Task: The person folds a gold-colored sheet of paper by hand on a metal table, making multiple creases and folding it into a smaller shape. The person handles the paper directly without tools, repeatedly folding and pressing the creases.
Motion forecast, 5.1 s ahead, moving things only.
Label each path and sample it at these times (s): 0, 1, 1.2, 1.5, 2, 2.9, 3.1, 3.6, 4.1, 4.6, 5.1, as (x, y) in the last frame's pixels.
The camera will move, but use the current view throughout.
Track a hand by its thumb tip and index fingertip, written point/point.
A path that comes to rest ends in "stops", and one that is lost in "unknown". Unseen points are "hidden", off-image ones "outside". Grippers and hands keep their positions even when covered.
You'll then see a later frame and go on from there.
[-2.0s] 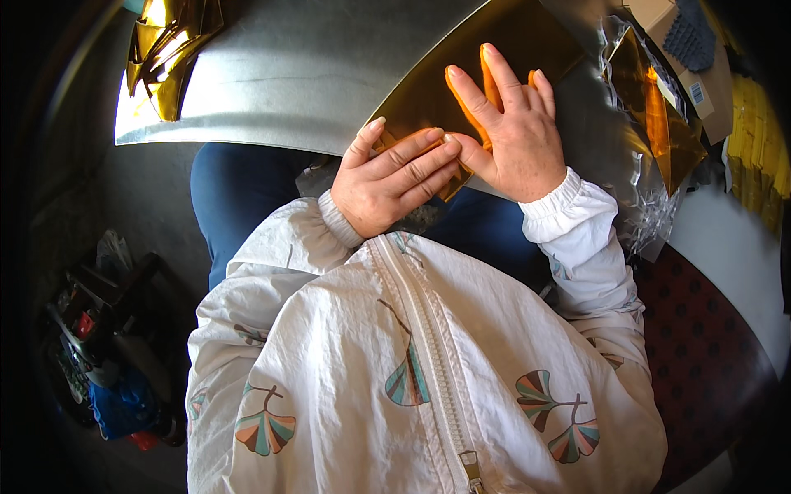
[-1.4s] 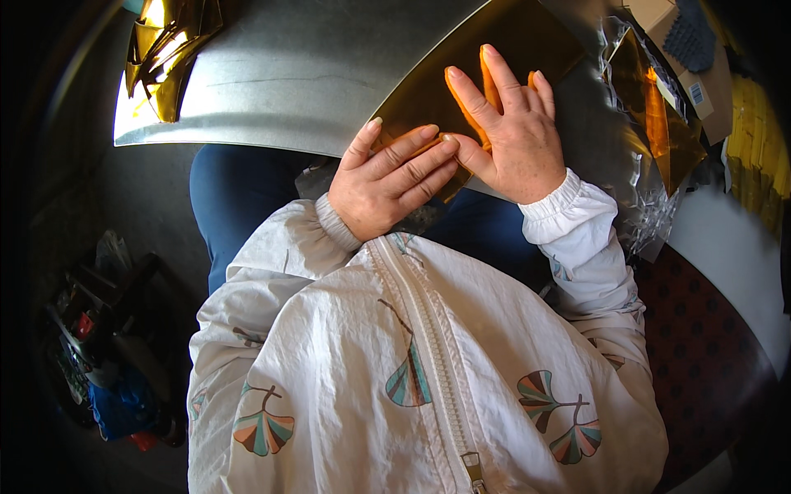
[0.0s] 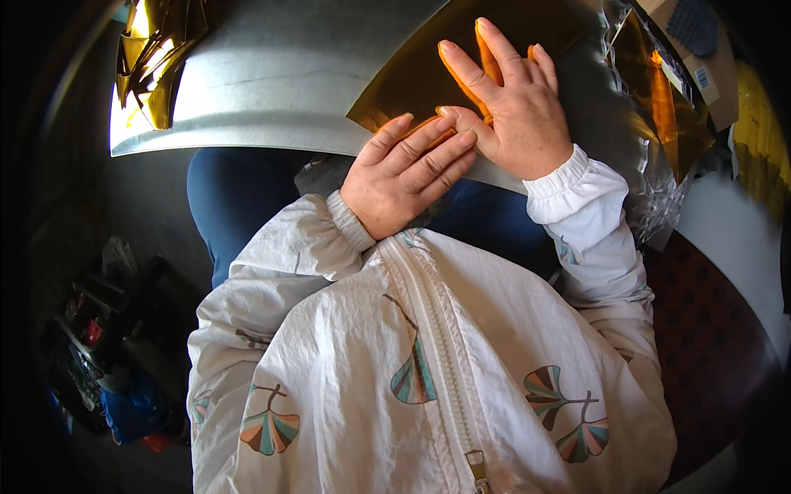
gold foil paper sheet: (455, 64) (454, 47) (458, 46) (472, 46) (468, 54) (467, 34) (464, 33) (465, 30) stops
left hand: (433, 171)/(469, 151) (425, 184)/(458, 162) (423, 180)/(460, 162) (434, 169)/(461, 145) (400, 155)/(395, 111) (364, 151)/(365, 106) (395, 170)/(401, 118) (402, 165)/(378, 106) (420, 179)/(413, 120) (440, 176)/(417, 102) (444, 177)/(412, 100)
right hand: (450, 104)/(439, 48) (479, 50)/outside (493, 17)/outside (473, 133)/(453, 85) (456, 145)/(442, 112) (450, 58)/(462, 66) (448, 57)/(466, 66) (456, 46)/(468, 52) stops

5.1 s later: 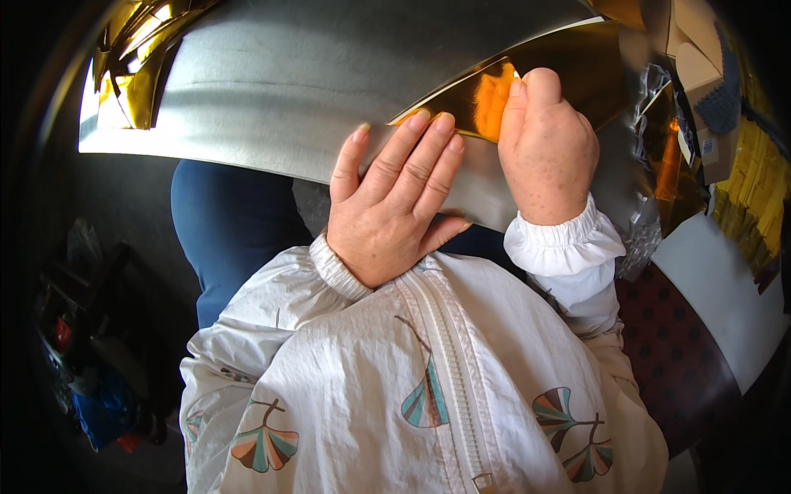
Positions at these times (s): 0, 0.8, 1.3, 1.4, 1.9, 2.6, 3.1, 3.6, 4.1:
gold foil paper sheet: (529, 69) (630, 170) outside outside outside outside outside outside outside
left hand: (471, 223)/(452, 136) (515, 212)/(521, 157) unknown
right hand: (512, 81)/(527, 99) (687, 177)/(663, 171) (719, 469)/(720, 450) unknown

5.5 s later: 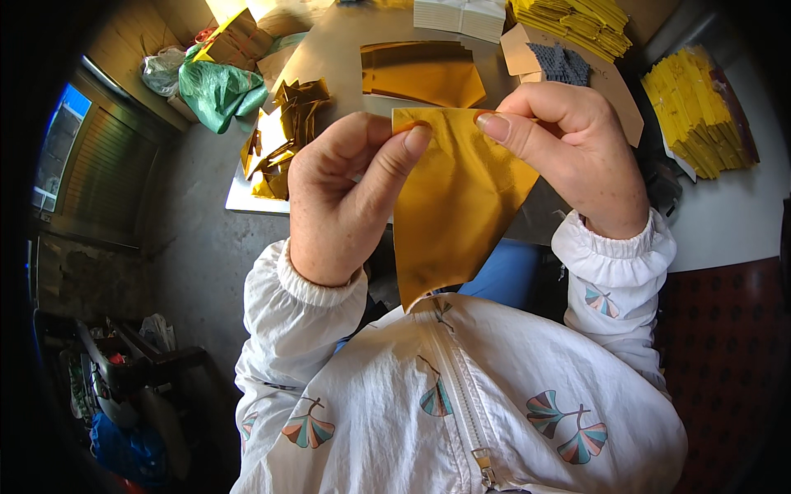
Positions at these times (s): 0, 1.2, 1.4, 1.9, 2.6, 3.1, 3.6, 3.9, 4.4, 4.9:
gold foil paper sheet: (455, 198) (452, 182) (458, 181) (473, 168) (473, 184) (471, 182) (463, 180) (434, 185) (421, 196) (412, 193)
left hand: (419, 140)/(415, 148) (407, 164)/(403, 171) (408, 171)/(404, 180) (373, 174)/(372, 186) (364, 183)/(365, 182) (365, 179)/(366, 176) (357, 166)/(359, 178) (362, 171)/(358, 177) (367, 182)/(362, 181) (371, 183)/(382, 153)
right hand: (484, 119)/(500, 135) (496, 101)/(508, 113) (521, 105)/(526, 111) (586, 106)/(583, 113) (627, 137)/(620, 141) (617, 134)/(610, 142) (566, 131)/(567, 149) (499, 152)/(504, 162) (480, 162)/(485, 169) (480, 169)/(483, 170)

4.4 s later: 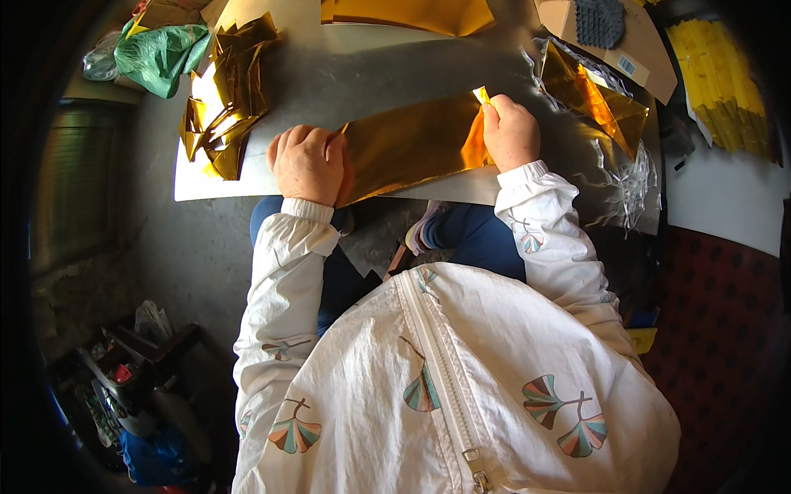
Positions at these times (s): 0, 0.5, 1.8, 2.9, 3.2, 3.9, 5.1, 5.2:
gold foil paper sheet: (408, 148) (397, 147) (405, 139) (410, 134) (403, 133) (404, 137) (389, 140) (392, 137)
left hand: (336, 137)/(330, 136) (342, 139)/(352, 100) (358, 150)/(408, 152) (377, 160)/(419, 162) (409, 168)/(430, 164) (414, 181)/(455, 168) (391, 238)/(416, 204) (440, 196)/(463, 150)
right hand: (485, 103)/(490, 111) (484, 111)/(487, 113) (479, 115)/(475, 104) (470, 120)/(455, 93) (468, 120)/(454, 93) (467, 120)/(456, 94) (466, 121)/(453, 93) (461, 122)/(451, 91)

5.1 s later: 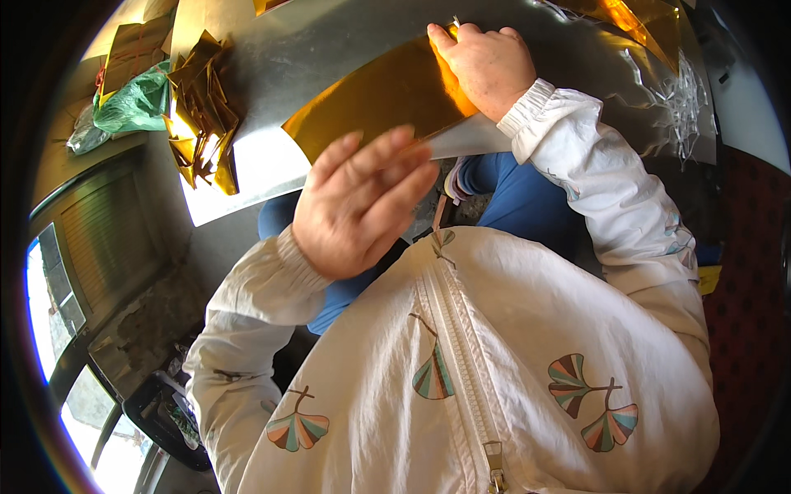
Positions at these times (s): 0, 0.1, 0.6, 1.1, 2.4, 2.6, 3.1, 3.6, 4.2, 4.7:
gold foil paper sheet: (377, 101) (372, 101) (395, 93) (399, 102) (408, 94) (406, 87) (408, 102) (409, 102) (409, 77) (405, 71)
left hand: (395, 215)/(412, 172) (443, 153)/(456, 94) (454, 184)/(479, 111) (488, 172)/(482, 116) (522, 172)/(519, 105) (525, 172)/(523, 109) (542, 174)/(535, 114) (479, 170)/(474, 107) (399, 154)/(397, 114) (360, 153)/(349, 140)
right hand: (459, 55)/(433, 28) (453, 59)/(429, 27) (472, 39)/(444, 19) (474, 39)/(445, 18) (496, 38)/(475, 1) (509, 43)/(504, 5) (499, 43)/(484, 4) (485, 33)/outside (443, 173)/(411, 135) (409, 112)/(414, 107)

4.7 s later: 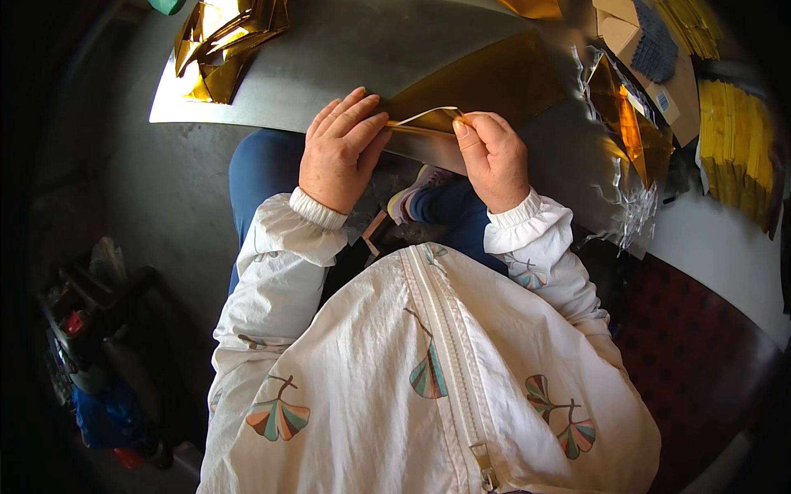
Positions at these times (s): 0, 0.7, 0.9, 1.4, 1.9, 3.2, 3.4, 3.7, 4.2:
gold foil paper sheet: (476, 89) (472, 78) (471, 75) (467, 77) (472, 76) (473, 76) (474, 75) (474, 72) (482, 84)
left hand: (382, 132)/(381, 115) (376, 119)/(373, 114) (373, 118)/(371, 113) (436, 181)/(431, 125) (441, 179)/(427, 120) (446, 175)/(421, 117) (446, 175)/(421, 118) (454, 177)/(428, 117) (446, 175)/(432, 114)
right hand: (458, 123)/(461, 121) (458, 88)/(467, 95) (457, 87)/(468, 95) (455, 87)/(469, 93) (456, 83)/(468, 92) (454, 85)/(466, 92) (454, 85)/(466, 93) (450, 87)/(463, 93) (509, 97)/(529, 100)

